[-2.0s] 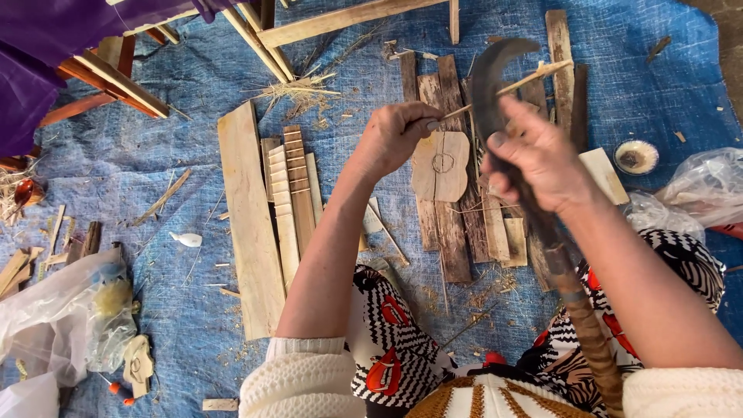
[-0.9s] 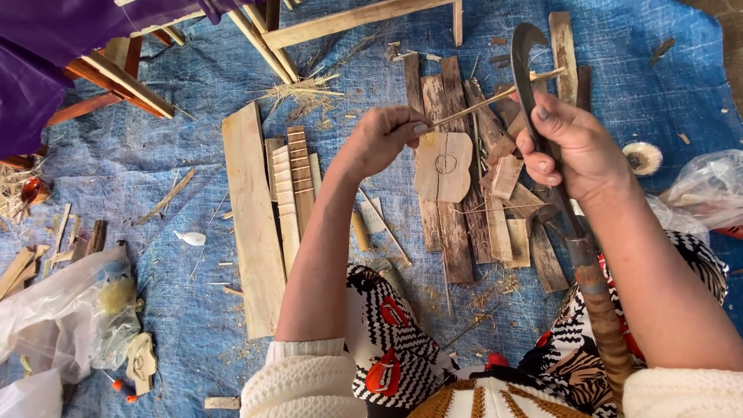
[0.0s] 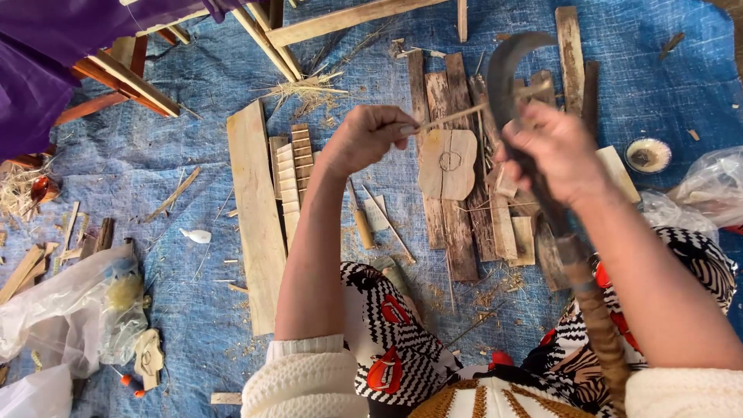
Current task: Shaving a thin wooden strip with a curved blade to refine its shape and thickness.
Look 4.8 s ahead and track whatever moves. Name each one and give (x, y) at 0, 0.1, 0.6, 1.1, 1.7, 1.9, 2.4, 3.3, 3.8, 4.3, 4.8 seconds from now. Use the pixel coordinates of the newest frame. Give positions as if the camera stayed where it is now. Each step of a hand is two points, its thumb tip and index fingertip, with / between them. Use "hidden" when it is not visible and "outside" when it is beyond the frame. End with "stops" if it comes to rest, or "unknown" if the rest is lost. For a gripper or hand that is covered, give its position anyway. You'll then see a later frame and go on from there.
curved billhook knife with wooden handle: (557, 224) (562, 222) (566, 219) (570, 220) (573, 222) (565, 221) (557, 230) (554, 233) (557, 230) (564, 224) (573, 221)
thin pale wooden strip: (478, 108) (485, 106) (487, 101) (508, 90) (509, 96) (519, 86) (526, 90) (519, 90) (519, 88) (497, 98) (502, 99)
left hand: (416, 128)/(426, 132) (415, 128)/(423, 132) (417, 132)/(424, 129) (423, 141)/(427, 145) (422, 132)/(428, 130) (424, 134)/(429, 133) (425, 137)/(433, 139) (451, 132)/(456, 125) (445, 127)/(450, 122) (436, 126)/(442, 126) (433, 130)/(437, 128)
right hand: (502, 126)/(503, 118) (515, 116)/(518, 113) (521, 116)/(518, 101) (533, 114)/(524, 81) (528, 114)/(533, 77) (519, 118)/(527, 75) (506, 136)/(506, 101) (502, 138)/(490, 97) (505, 134)/(506, 95) (516, 126)/(518, 104) (535, 114)/(524, 88)

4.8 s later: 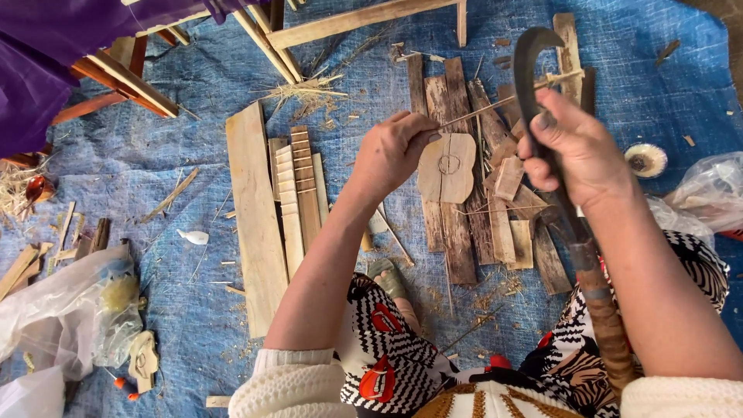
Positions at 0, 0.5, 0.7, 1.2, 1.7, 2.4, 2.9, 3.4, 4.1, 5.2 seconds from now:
curved billhook knife with wooden handle: (572, 224) (567, 226) (534, 241) (593, 220) (573, 215) (614, 210) (643, 200) (615, 219) (605, 235) (605, 229)
thin pale wooden strip: (502, 102) (487, 103) (495, 104) (449, 76) (515, 33) (552, 53) (539, 66) (548, 67) (573, 63) (561, 72)
left hand: (433, 133)/(437, 131) (424, 126)/(423, 127) (428, 127)/(428, 127) (389, 126)/(391, 118) (441, 115)/(446, 100) (472, 118)/(473, 112) (462, 125)/(464, 113) (461, 124)/(466, 113) (475, 124)/(484, 121) (471, 123)/(478, 113)
right hand: (535, 118)/(524, 92) (522, 129)/(514, 103) (485, 152)/(479, 136) (571, 98)/(545, 89) (488, 140)/(484, 95) (534, 116)/(534, 63) (576, 90)/(569, 45) (546, 115)/(540, 70) (527, 135)/(525, 91) (535, 126)/(535, 83)

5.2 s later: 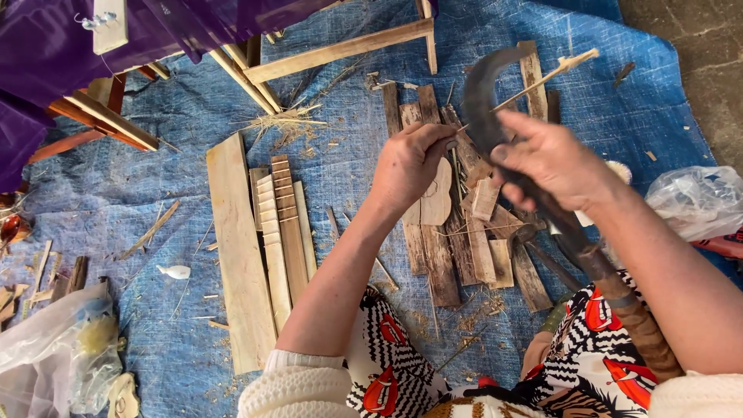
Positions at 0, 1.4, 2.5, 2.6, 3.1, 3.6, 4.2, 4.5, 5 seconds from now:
curved billhook knife with wooden handle: (575, 236) (597, 221) (584, 226) (580, 226) (581, 230) (597, 224) (561, 239) (552, 243) (576, 236)
thin pale wooden strip: (522, 93) (501, 112) (490, 116) (481, 119) (475, 122) (464, 124) (383, 71) (383, 109) (458, 143)
left hand: (445, 141)/(451, 131) (431, 155)/(440, 146) (418, 159)/(429, 149) (414, 159)/(424, 147) (412, 160)/(420, 148) (403, 160)/(412, 148) (416, 131)/(420, 126) (448, 139)/(450, 142) (437, 153)/(442, 137)
right hand: (504, 142)/(501, 103) (533, 129)/(520, 100) (516, 140)/(516, 102) (510, 144)/(521, 110) (506, 145)/(528, 83) (525, 143)/(534, 81) (498, 137)/(480, 136) (480, 149)/(483, 163) (511, 138)/(510, 153)

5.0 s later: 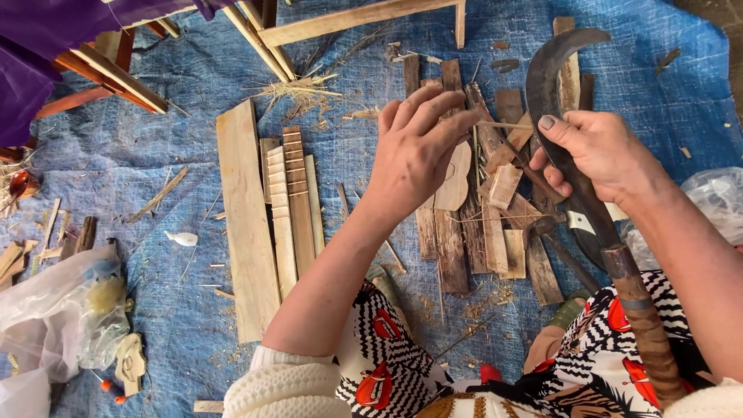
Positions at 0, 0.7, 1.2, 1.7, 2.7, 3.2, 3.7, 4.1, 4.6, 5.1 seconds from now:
curved billhook knife with wooden handle: (605, 232) (570, 254) (600, 237) (567, 257) (603, 237) (615, 215) (533, 249) (557, 244) (534, 251) (558, 244)
thin pale wooden strip: (488, 124) (552, 81) (555, 83) (548, 80) (520, 97) (507, 98) (521, 84) (524, 96) (526, 87) (517, 97)
left hand: (465, 134)/(473, 116) (472, 145)/(478, 141) (459, 148)/(467, 134) (461, 142)/(471, 134) (446, 150)/(456, 139) (429, 145)/(441, 136) (445, 135)/(454, 132) (439, 142)/(448, 134) (441, 136)/(450, 137) (433, 139)/(442, 132)
right hand: (545, 122)/(542, 139) (499, 160)/(507, 115) (541, 126)/(549, 81) (491, 171)/(498, 123) (554, 124)/(535, 84) (575, 104)/(564, 60) (473, 161)/(478, 117) (503, 139)/(509, 98) (474, 165)/(476, 119) (509, 144)/(498, 101)

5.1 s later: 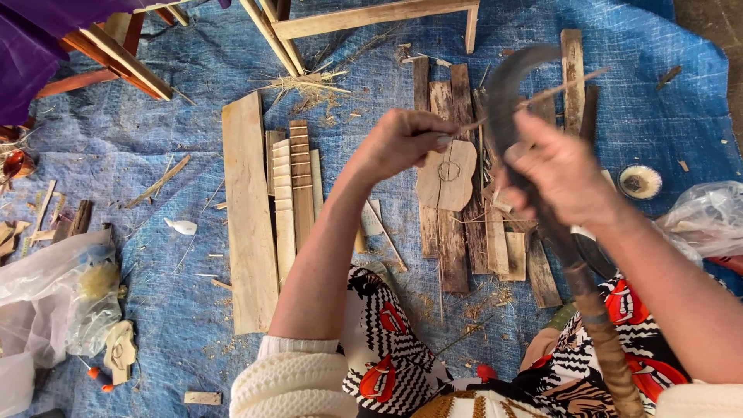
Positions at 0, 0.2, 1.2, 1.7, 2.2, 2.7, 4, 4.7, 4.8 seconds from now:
curved billhook knife with wooden handle: (563, 247) (608, 227) (586, 227) (592, 222) (663, 248) (710, 266) (637, 256) (680, 340) (664, 340)
thin pale wooden strip: (528, 102) (519, 101) (502, 105) (491, 105) (387, 123) (387, 198) stops
thin greenish bamboo strip: (385, 233) (385, 233) (385, 233) (385, 233) (385, 233) (368, 182) (436, 41) (604, 204) (592, 208)
left hand: (444, 139)/(453, 132) (438, 144)/(445, 134) (426, 143)/(435, 133) (414, 140)/(420, 131) (374, 157)/(371, 155) (381, 201)/(379, 201) (442, 144)/(451, 132) (524, 240)/(533, 223) (529, 239)/(539, 220)
right hand: (520, 147)/(511, 105) (575, 115)/(563, 74) (549, 119)/(533, 85) (561, 114)/(573, 60) unknown

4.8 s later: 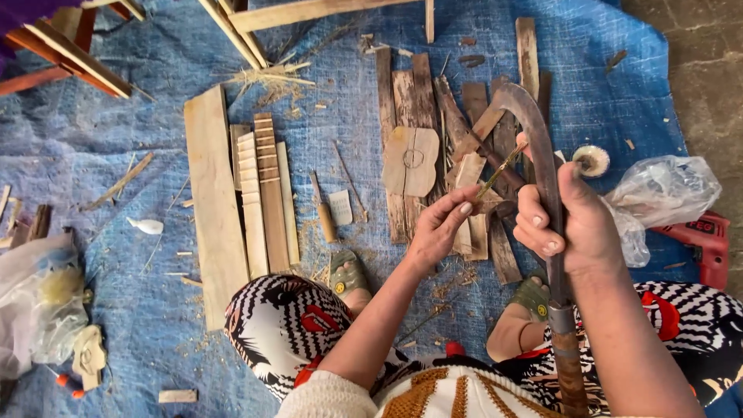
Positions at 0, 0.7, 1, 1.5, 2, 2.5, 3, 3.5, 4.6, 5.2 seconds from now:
curved billhook knife with wooden handle: (557, 283) (522, 280) (514, 283) (509, 287) (503, 282) (481, 270) (472, 273) (468, 273) (462, 278) (462, 280)
thin greenish bamboo strip: (497, 174) (470, 194) (463, 188) (456, 184) (452, 185) (435, 193) (425, 208) (420, 208) (411, 212) (408, 194)
left hand: (469, 207)/(477, 189) (464, 198)/(469, 185) (457, 195)/(461, 182) (452, 193)/(454, 180) (449, 192)/(451, 182) (433, 202)/(437, 198) (421, 221)/(425, 216) (419, 217)/(424, 213) (416, 207)/(411, 200) (402, 183)/(405, 181)
right hand: (577, 165)/(521, 141) (500, 237)/(481, 168) (488, 236)/(472, 174) (485, 234)/(470, 192) (476, 227)/(468, 211) (439, 209)/(443, 211) (428, 217)/(425, 205) (424, 216)/(422, 204) (415, 224)/(419, 212) (414, 224)/(420, 199)

